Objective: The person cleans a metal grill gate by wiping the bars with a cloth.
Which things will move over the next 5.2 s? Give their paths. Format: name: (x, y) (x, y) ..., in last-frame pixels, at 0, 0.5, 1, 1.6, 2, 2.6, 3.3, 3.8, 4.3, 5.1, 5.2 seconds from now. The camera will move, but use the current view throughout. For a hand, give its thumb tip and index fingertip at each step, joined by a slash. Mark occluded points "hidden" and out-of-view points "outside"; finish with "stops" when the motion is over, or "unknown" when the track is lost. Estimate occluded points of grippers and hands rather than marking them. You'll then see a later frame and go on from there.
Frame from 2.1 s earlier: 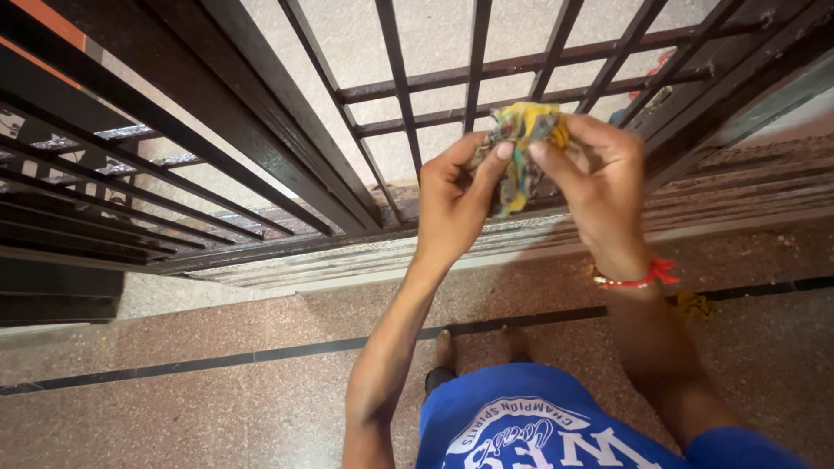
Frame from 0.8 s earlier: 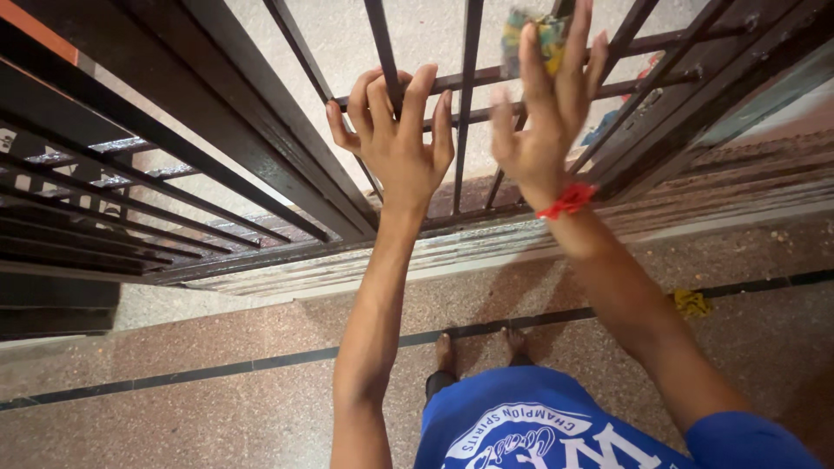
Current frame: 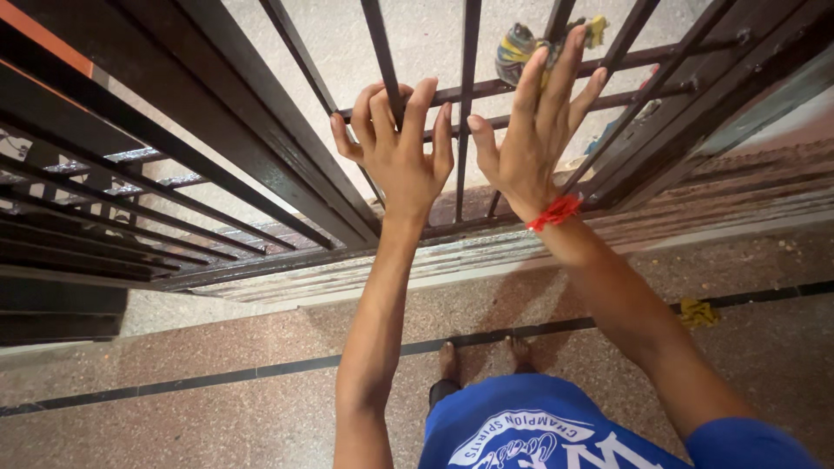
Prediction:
yellow and green patterned cloth: (534, 52) (549, 66) (540, 83) (538, 56) (555, 92) (524, 81) (524, 66) (507, 139) (523, 56) (499, 169) (500, 173)
right hand: (478, 118)/(544, 53) (490, 138)/(563, 68) (478, 142)/(539, 91) (477, 123)/(558, 54) (493, 135)/(583, 93) (479, 127)/(553, 72) (473, 129)/(548, 58) (469, 181)/(514, 135) (477, 120)/(541, 50) (472, 203)/(510, 165) (474, 207)/(517, 168)

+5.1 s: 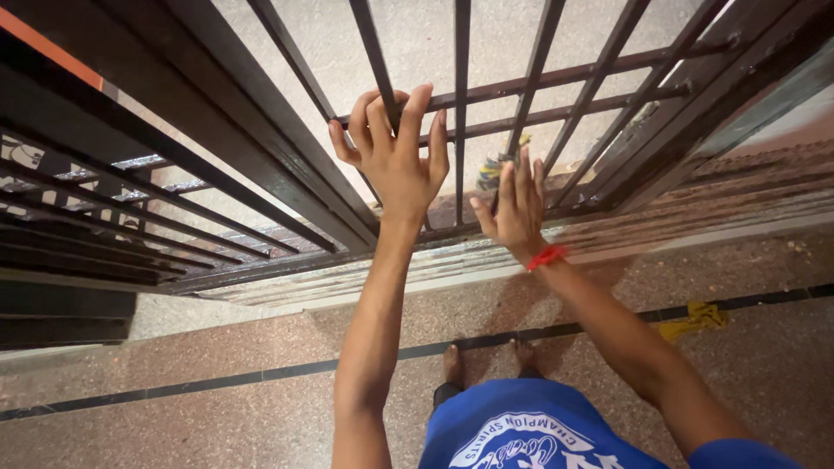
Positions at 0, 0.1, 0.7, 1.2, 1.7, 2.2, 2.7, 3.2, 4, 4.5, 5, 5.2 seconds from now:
yellow and green patterned cloth: (502, 167) (502, 171) (460, 53) (463, 93) (471, 151) (468, 77) (462, 134) (402, 61) (425, 152) (422, 77) (424, 126) (427, 151)
left hand: (439, 108)/(430, 88) (441, 110)/(431, 87) (436, 117)/(433, 93) (421, 125)/(391, 101) (355, 107)/(352, 81) (352, 109)/(348, 76) (352, 108)/(347, 75) (359, 107)/(353, 76) (366, 107)/(365, 73) (367, 113)/(362, 73) stops
right hand: (475, 201)/(512, 163) (476, 204)/(519, 165) (421, 114)/(488, 25) (436, 151)/(464, 87) (442, 199)/(478, 150) (426, 135)/(468, 65) (464, 155)/(463, 136) (413, 79)/(407, 52) (435, 184)/(423, 163) (434, 112)/(423, 75) (428, 156)/(413, 133) (435, 182)/(422, 161)

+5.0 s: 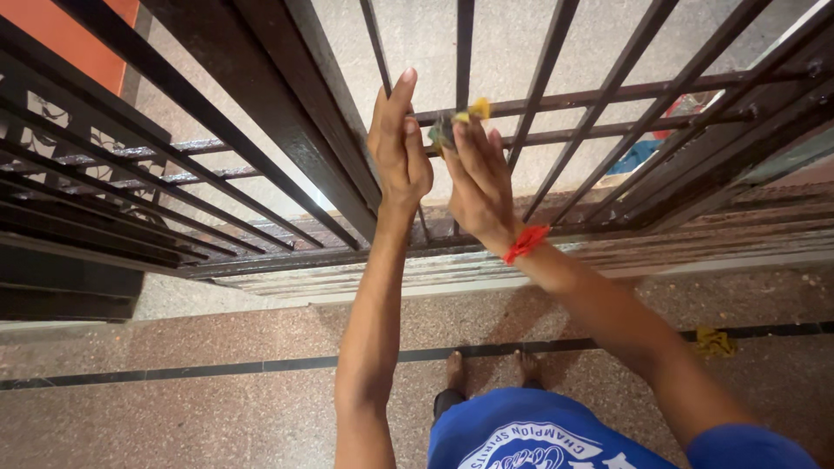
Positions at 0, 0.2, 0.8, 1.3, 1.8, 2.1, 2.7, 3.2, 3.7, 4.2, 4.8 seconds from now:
yellow and green patterned cloth: (456, 126) (457, 152) (479, 96) (491, 141) (465, 149) (471, 159) (502, 88) (508, 130) (509, 63) (531, 119) (527, 79)
left hand: (408, 114)/(408, 73) (407, 111)/(406, 71) (402, 108)/(400, 71) (401, 108)/(400, 70) (398, 108)/(395, 69) (399, 106)/(396, 69) (394, 111)/(390, 74) stops
right hand: (457, 157)/(446, 133) (461, 183)/(451, 161) (480, 125)/(465, 102) (494, 157)/(484, 145) (476, 159)/(463, 130) (486, 185)/(472, 162) (464, 124)/(505, 72) (509, 154)/(517, 133) (513, 94)/(505, 56) (549, 139)/(547, 107) (481, 126)/(524, 83)

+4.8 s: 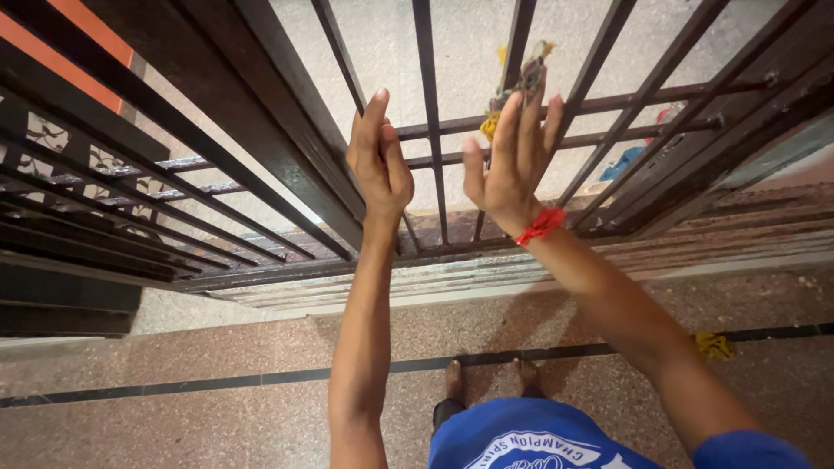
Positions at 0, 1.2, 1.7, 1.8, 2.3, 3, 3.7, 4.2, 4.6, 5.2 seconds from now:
yellow and green patterned cloth: (516, 91) (500, 120) (508, 57) (508, 62) (506, 132) (508, 82) (509, 39) (498, 126) (430, 61) (421, 131)
right hand: (472, 137)/(513, 95) (485, 153)/(482, 135) (508, 78)/(509, 56) (490, 95)/(490, 72) (506, 157)/(500, 144) (487, 114)/(483, 91) (496, 77)/(494, 44) (498, 146)/(494, 124) (435, 106)/(428, 73) (427, 168)/(415, 148)

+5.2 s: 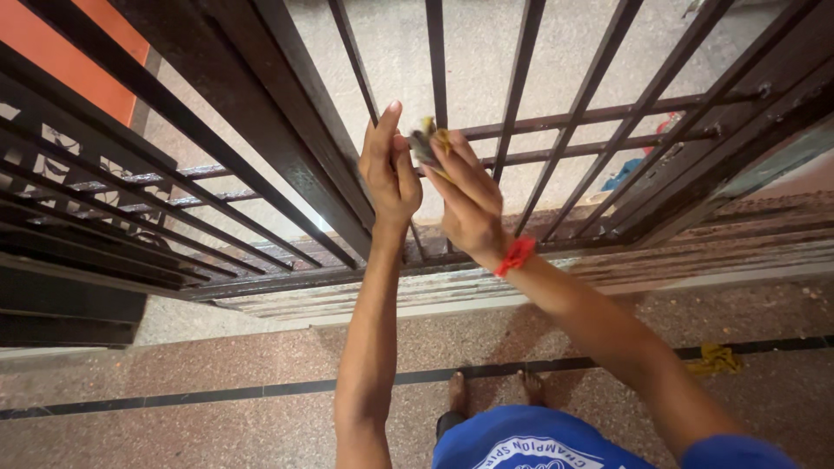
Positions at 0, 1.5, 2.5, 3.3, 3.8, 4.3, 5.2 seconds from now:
yellow and green patterned cloth: (429, 143) (508, 122) (527, 151) (607, 102) (555, 130) (545, 88) (600, 53)
left hand: (395, 137)/(391, 103) (384, 137)/(378, 108) (378, 138)/(371, 109) (377, 140)/(370, 111) (375, 141)/(368, 111) (369, 141)/(357, 108) (370, 143)/(359, 112)
right hand: (434, 178)/(422, 159) (502, 138)/(500, 115) (547, 143)/(527, 137) (621, 121)/(615, 101) (546, 151)/(538, 134) (552, 103)/(548, 75) (596, 93)/(610, 51)

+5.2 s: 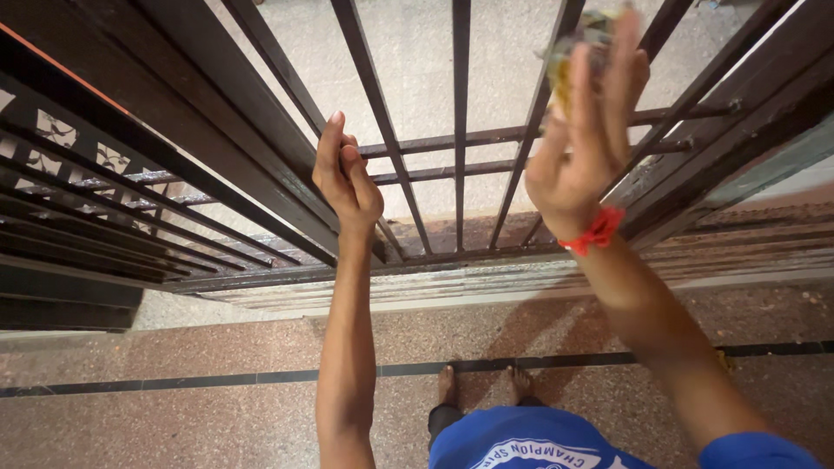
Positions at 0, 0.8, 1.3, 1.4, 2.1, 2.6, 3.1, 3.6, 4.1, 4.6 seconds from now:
yellow and green patterned cloth: (579, 60) (550, 113) (546, 114) (544, 127) (546, 118) (548, 100) (550, 151) (563, 133) (550, 132) (546, 159)
right hand: (575, 101)/(588, 59) (538, 150)/(539, 132) (514, 149)/(499, 129) (512, 158)/(498, 145) (517, 142)/(516, 124) (540, 135)/(545, 96) (530, 172)/(526, 157) (548, 136)/(544, 121) (558, 126)/(556, 108) (535, 172)/(537, 151)

